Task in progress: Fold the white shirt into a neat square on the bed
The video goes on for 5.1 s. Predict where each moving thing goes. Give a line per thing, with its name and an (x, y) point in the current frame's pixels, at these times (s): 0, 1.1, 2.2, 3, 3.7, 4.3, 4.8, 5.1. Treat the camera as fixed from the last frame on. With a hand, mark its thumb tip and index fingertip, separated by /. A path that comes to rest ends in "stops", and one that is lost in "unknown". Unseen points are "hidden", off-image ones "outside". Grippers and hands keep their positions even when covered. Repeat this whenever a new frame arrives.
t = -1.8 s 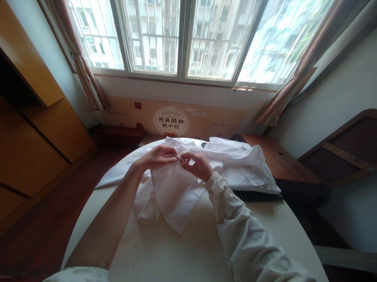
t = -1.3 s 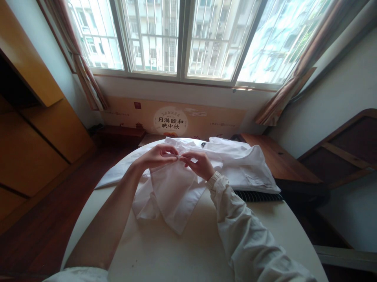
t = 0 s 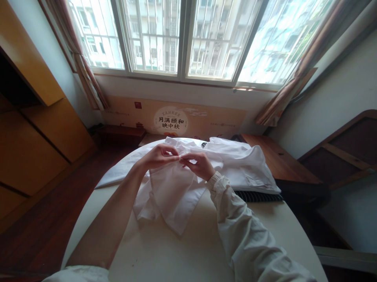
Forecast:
white button-up shirt: (176, 176) (176, 176) (176, 179) (178, 174) (189, 170) (190, 173) stops
left hand: (181, 159)/(179, 160) (181, 158)/(178, 159) (178, 173)/(173, 173) (147, 160)/(141, 157) (147, 142)/(145, 139) (165, 186)/(166, 182) (162, 180)/(169, 181) (167, 195)/(168, 185)
right hand: (179, 162)/(179, 162) (181, 158)/(181, 161) (178, 159)/(179, 160) (219, 159)/(221, 158) (240, 140)/(237, 132) (271, 143)/(266, 146) (247, 155)/(251, 160) (216, 182)/(225, 186)

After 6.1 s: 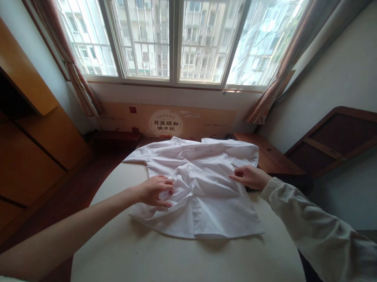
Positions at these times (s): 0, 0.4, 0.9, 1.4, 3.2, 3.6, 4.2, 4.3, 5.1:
left hand: (171, 207)/(171, 196) (180, 212)/(179, 213) (174, 174)/(174, 171) (169, 185)/(168, 169) (145, 158)/(141, 156) (144, 158)/(142, 156) (143, 158)/(142, 156) (143, 156)/(141, 156) (157, 148)/(152, 144)
right hand: (226, 178)/(241, 183) (197, 191)/(191, 182) (192, 211)/(191, 213) (194, 182)/(190, 171) (245, 155)/(260, 152) (272, 140)/(271, 137) (242, 148)/(242, 149) (229, 145)/(229, 144) (210, 141)/(210, 142)

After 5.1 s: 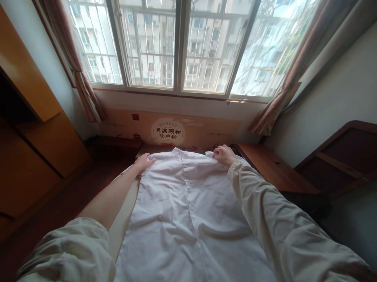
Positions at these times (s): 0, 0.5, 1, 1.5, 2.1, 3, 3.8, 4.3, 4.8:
white button-up shirt: (189, 202) (188, 197) (188, 205) (188, 214) (187, 215) (188, 214) (186, 215) (186, 212) (187, 216)
left hand: (155, 160)/(151, 156) (150, 154)/(149, 151) (165, 175)/(163, 165) (174, 221)/(177, 193) (164, 212)/(166, 188) (189, 240)/(187, 212) (188, 246)/(187, 206) (187, 245)/(187, 206) (188, 248)/(184, 224)
right hand: (214, 155)/(214, 156) (224, 145)/(224, 142) (201, 179)/(204, 166) (193, 243)/(191, 210) (194, 269)/(185, 231) (196, 237)/(193, 238) (194, 251)/(192, 247) (193, 257)/(190, 249) (191, 254)/(191, 257)

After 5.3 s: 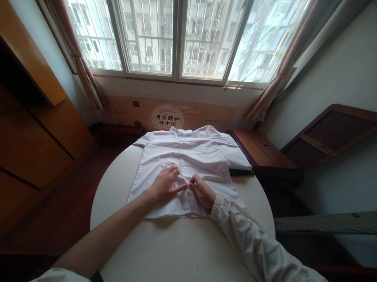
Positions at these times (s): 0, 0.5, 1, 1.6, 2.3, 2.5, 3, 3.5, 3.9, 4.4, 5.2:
left hand: (186, 187)/(182, 177) (182, 192)/(185, 174) (181, 195)/(185, 175) (184, 198)/(185, 174) (188, 203)/(185, 174) (188, 206)/(185, 175) (179, 189)/(182, 172) (171, 196)/(172, 173) (168, 181)/(167, 164) (162, 191)/(165, 170) (146, 154)/(145, 153)
right hand: (190, 184)/(191, 186) (188, 190)/(186, 188) (190, 189)/(194, 194) (188, 191)/(193, 196) (188, 191)/(192, 196) (189, 191)/(192, 194) (189, 216)/(186, 205) (186, 210)/(183, 183) (187, 164)/(188, 151) (182, 171)/(183, 158) (176, 150)/(180, 142)

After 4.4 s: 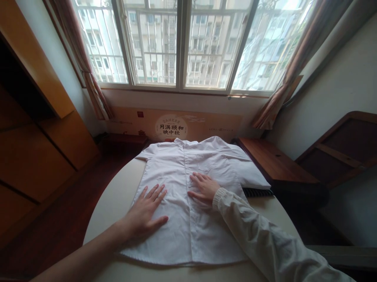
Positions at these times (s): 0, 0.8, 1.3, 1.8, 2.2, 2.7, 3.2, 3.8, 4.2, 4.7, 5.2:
left hand: (166, 218)/(170, 191) (148, 171)/(147, 169) unknown
right hand: (188, 190)/(189, 174) (181, 165)/(186, 155) (181, 164)/(185, 155) unknown

